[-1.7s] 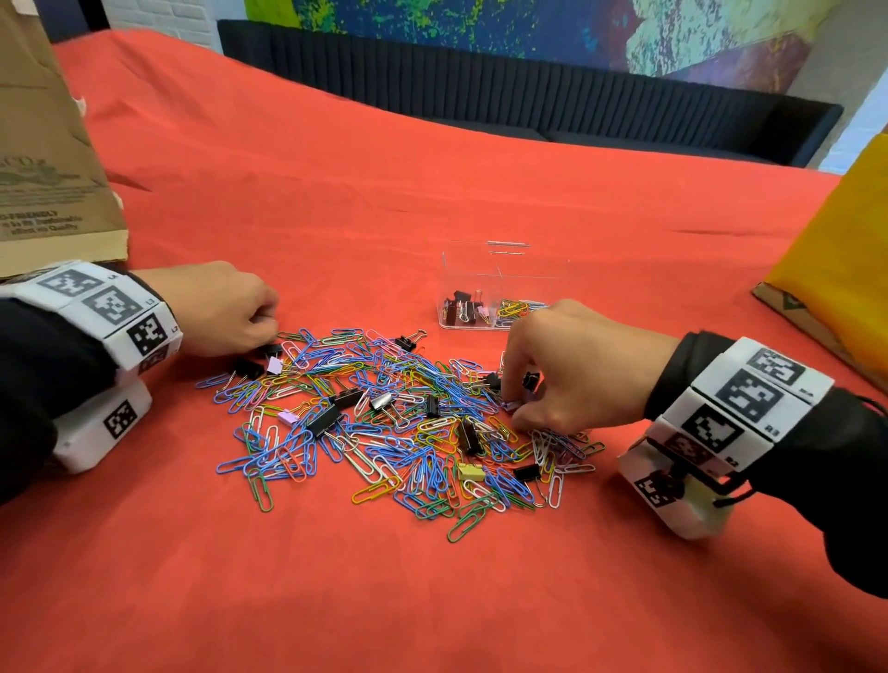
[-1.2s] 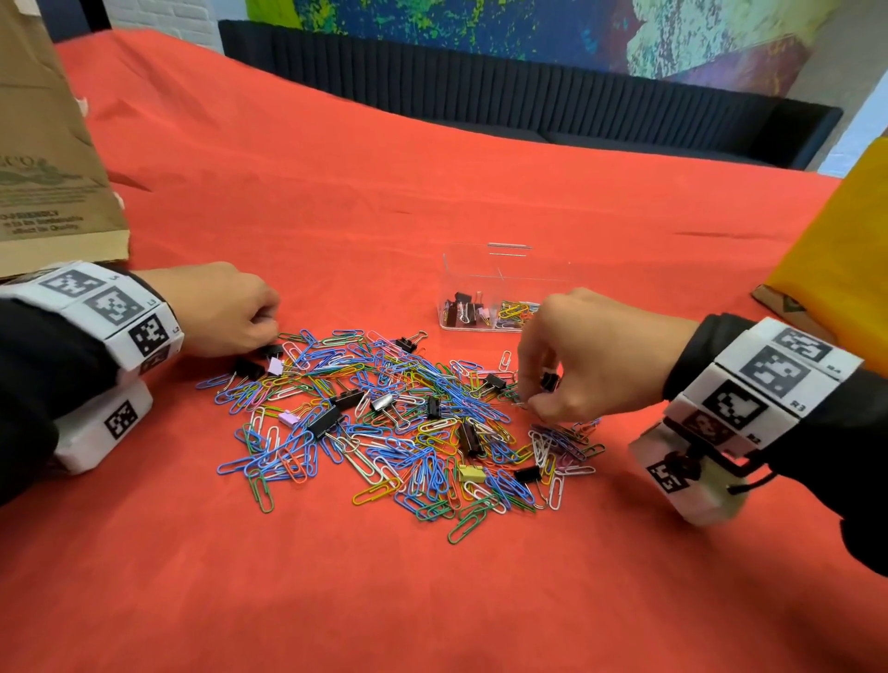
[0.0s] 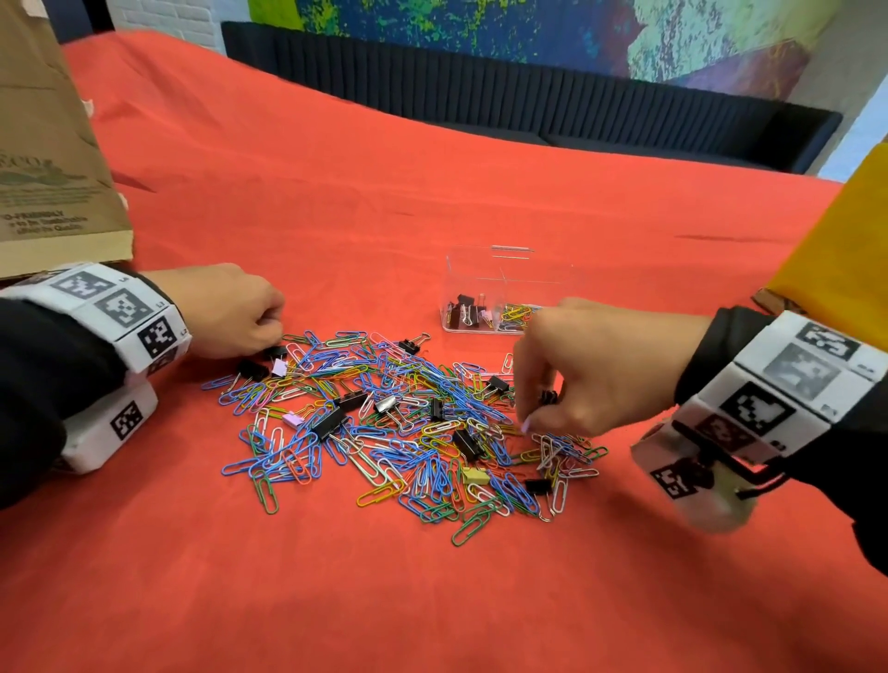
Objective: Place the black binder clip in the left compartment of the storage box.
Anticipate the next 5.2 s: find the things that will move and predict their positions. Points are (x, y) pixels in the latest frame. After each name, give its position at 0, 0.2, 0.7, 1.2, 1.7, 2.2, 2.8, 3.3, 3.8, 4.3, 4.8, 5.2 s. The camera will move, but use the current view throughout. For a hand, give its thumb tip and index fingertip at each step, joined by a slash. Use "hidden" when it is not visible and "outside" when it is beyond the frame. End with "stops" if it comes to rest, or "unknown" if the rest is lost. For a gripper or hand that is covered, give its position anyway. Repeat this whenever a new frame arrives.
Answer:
small black binder clip: (548, 398) (526, 359) (484, 285) hidden hidden hidden hidden hidden hidden hidden hidden hidden
pink binder clip: (527, 425) (518, 328) (497, 316) (478, 304) hidden hidden hidden hidden hidden hidden hidden hidden
black binder clip: (537, 486) (537, 486) (537, 486) (537, 486) (535, 475) (535, 367) (465, 295) hidden hidden hidden hidden hidden
large black binder clip: (468, 445) (468, 445) (468, 445) (468, 445) (468, 445) (468, 445) (468, 445) (464, 439) (472, 455) (502, 379) (495, 398) (468, 367)
yellow binder clip: (476, 476) (476, 476) (476, 476) (476, 476) (476, 476) (476, 476) (476, 476) (476, 476) (476, 476) (476, 476) (481, 426) (452, 395)
right hand: (520, 426)/(516, 424) (513, 333)/(513, 329) (476, 264)/(466, 255) (508, 398)/(477, 390) (537, 507)/(524, 458) (538, 390)/(527, 363) (503, 256)/(476, 243) (458, 463)/(447, 433) (477, 490)/(449, 449) (503, 407)/(479, 429) (479, 439)/(482, 437) (448, 407)/(437, 407)

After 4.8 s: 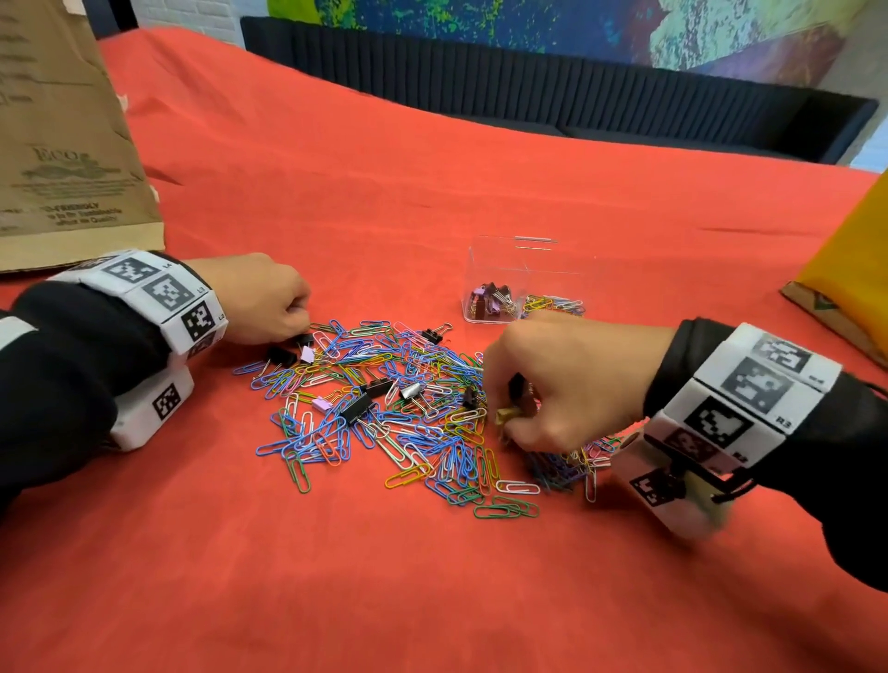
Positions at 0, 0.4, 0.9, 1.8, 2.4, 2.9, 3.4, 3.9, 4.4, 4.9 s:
large black binder clip: (519, 387) (493, 357) (511, 307) (485, 284) hidden hidden hidden hidden hidden hidden
yellow binder clip: (508, 413) (479, 382) (497, 319) hidden hidden hidden hidden hidden hidden hidden
small black binder clip: (470, 400) (469, 397) (482, 340) (497, 244) hidden hidden hidden hidden hidden hidden
small black binder clip: (431, 336) (431, 336) (431, 336) (431, 336) (434, 335) (445, 344) (429, 365) (395, 375) (475, 406) (488, 386)
shiny black binder clip: (411, 391) (411, 391) (411, 391) (411, 391) (411, 391) (411, 391) (411, 391) (404, 398) (440, 322) hidden
right hand: (505, 426)/(507, 424) (473, 394)/(463, 395) (488, 349)/(480, 338) (508, 237)/(482, 225) (449, 351)/(410, 338) (452, 355)/(449, 340) (433, 397)/(442, 365) (399, 400)/(406, 384) (466, 299)/(454, 298) (463, 410)/(470, 391)

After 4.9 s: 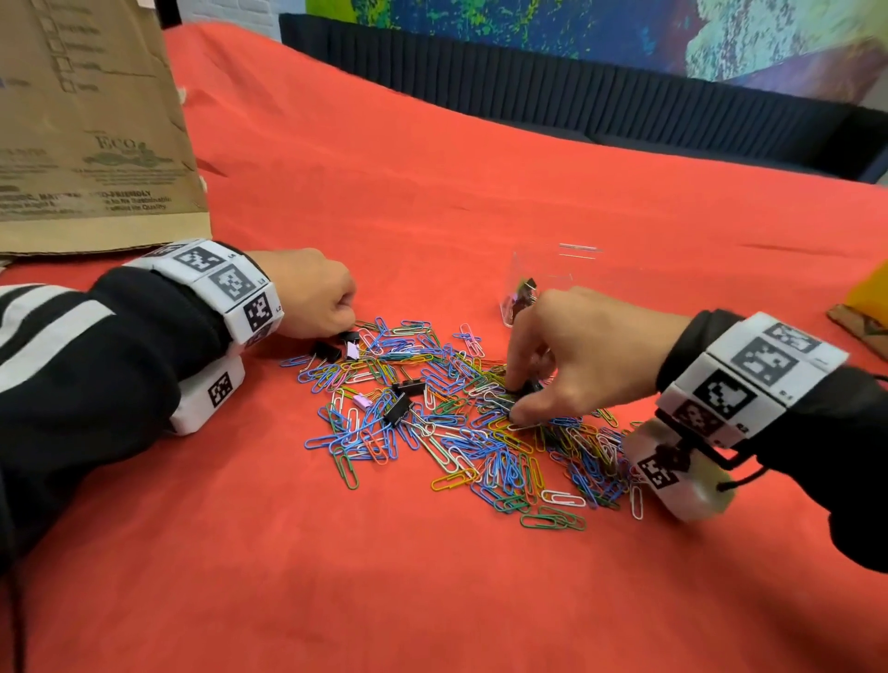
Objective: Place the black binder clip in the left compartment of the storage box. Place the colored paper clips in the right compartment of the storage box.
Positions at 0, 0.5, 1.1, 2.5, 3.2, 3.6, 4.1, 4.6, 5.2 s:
small black binder clip: (527, 390) (550, 254) (535, 277) hidden hidden hidden hidden hidden hidden
bunch of mostly blue paper clips: hidden hidden hidden (610, 242) (582, 300) (582, 300) hidden hidden hidden
bunch of green and yellow paper clips: hidden hidden hidden hidden (591, 411) (576, 403) (621, 296) (593, 307) hidden
right hand: (502, 412)/(507, 394) (544, 267)/(538, 253) (573, 231)/(555, 231) (624, 254)/(612, 245) (595, 349)/(579, 338) (586, 401)/(555, 399) (628, 309)/(621, 303) (617, 260)/(619, 256) (636, 474)/(594, 421)

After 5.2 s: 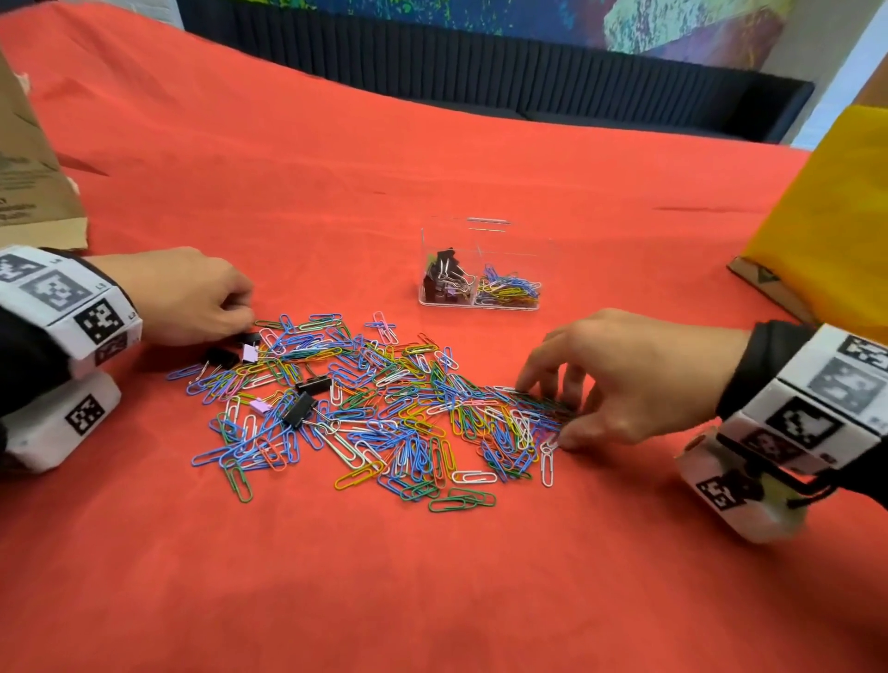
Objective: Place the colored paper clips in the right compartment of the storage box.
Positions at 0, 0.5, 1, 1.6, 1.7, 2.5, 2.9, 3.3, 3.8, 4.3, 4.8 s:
bunch of colored paper clips: (561, 416) (551, 363) (512, 277) hidden hidden hidden hidden hidden hidden hidden hidden
bunch of colored paper clips: hidden hidden (530, 423) (527, 418) (514, 410) (526, 237) (511, 283) hidden hidden hidden hidden
bunch of white and blue paper clips: hidden hidden hidden hidden hidden hidden (508, 410) (508, 410) (502, 417) (518, 231) (504, 279)
right hand: (553, 444)/(512, 396) (560, 367)/(536, 365) (521, 237)/(522, 232) (541, 425)/(481, 400) (521, 420)/(480, 405) (545, 237)/(521, 242) (543, 230)/(519, 237) (532, 442)/(479, 378) (507, 423)/(495, 416) (519, 235)/(517, 231) (527, 257)/(526, 261)

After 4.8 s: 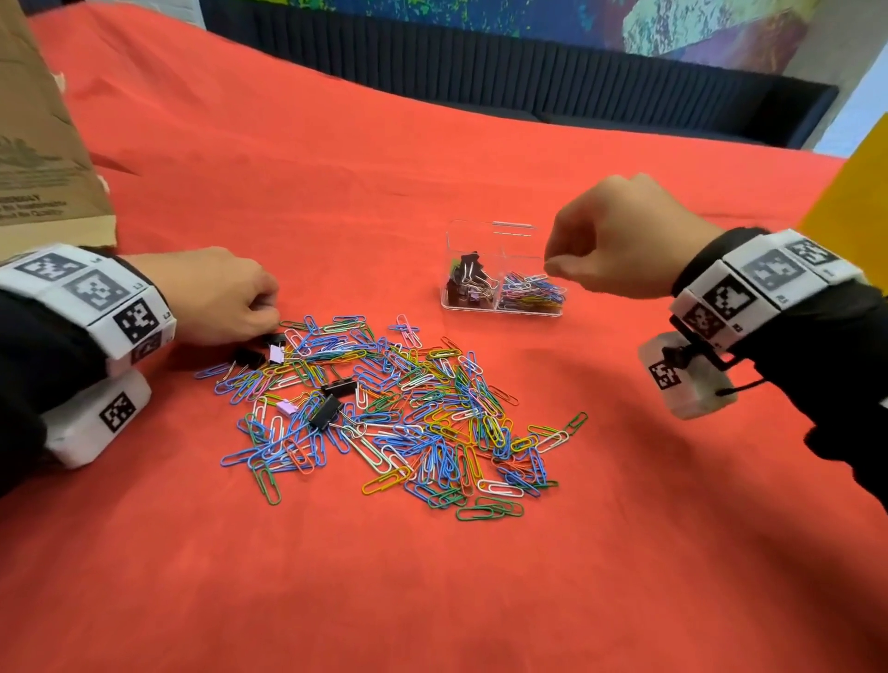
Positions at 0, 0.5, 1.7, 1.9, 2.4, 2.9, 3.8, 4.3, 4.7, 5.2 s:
bunch of green and yellow paper clips: (544, 438) (544, 435) (547, 231) (533, 285) hidden hidden hidden hidden hidden hidden
bunch of mostly blue paper clips: hidden hidden (515, 449) (515, 449) (516, 447) (506, 410) (530, 285) hidden hidden hidden
bunch of blue and green paper clips: hidden hidden hidden hidden hidden hidden (477, 383) (475, 390) (504, 386) (552, 213)
right hand: (555, 264)/(553, 268) (560, 443)/(537, 429) (556, 235)/(545, 231) (554, 225)/(555, 214) (535, 490)/(491, 410) (529, 417)/(535, 411) (557, 241)/(556, 242) (521, 444)/(443, 386) (509, 394)/(494, 392) (559, 223)/(551, 216)

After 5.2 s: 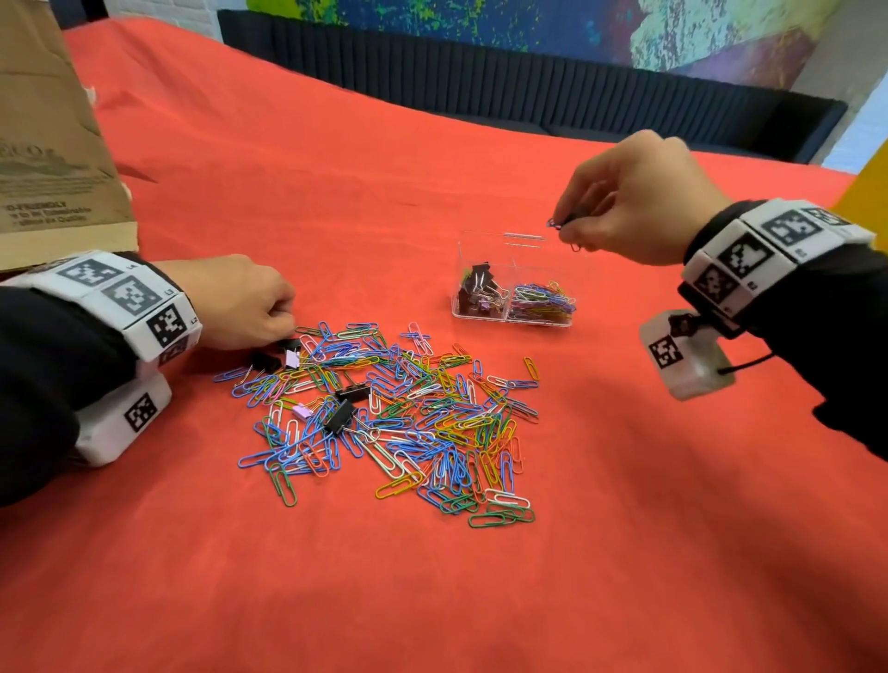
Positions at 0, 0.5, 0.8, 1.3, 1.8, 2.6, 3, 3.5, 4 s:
bunch of blue and green paper clips: (562, 225) (539, 293) hidden hidden hidden hidden hidden hidden hidden
bunch of colored paper clips: (516, 391) (516, 391) (516, 391) (516, 391) (510, 388) (565, 261) (540, 293) hidden hidden
right hand: (569, 235)/(561, 228) (565, 233)/(550, 233) (565, 329)/(540, 335) (560, 326)/(528, 335) (501, 389)/(499, 368) (573, 264)/(560, 262) (558, 240)/(548, 244) (529, 446)/(477, 421) (537, 412)/(528, 412)

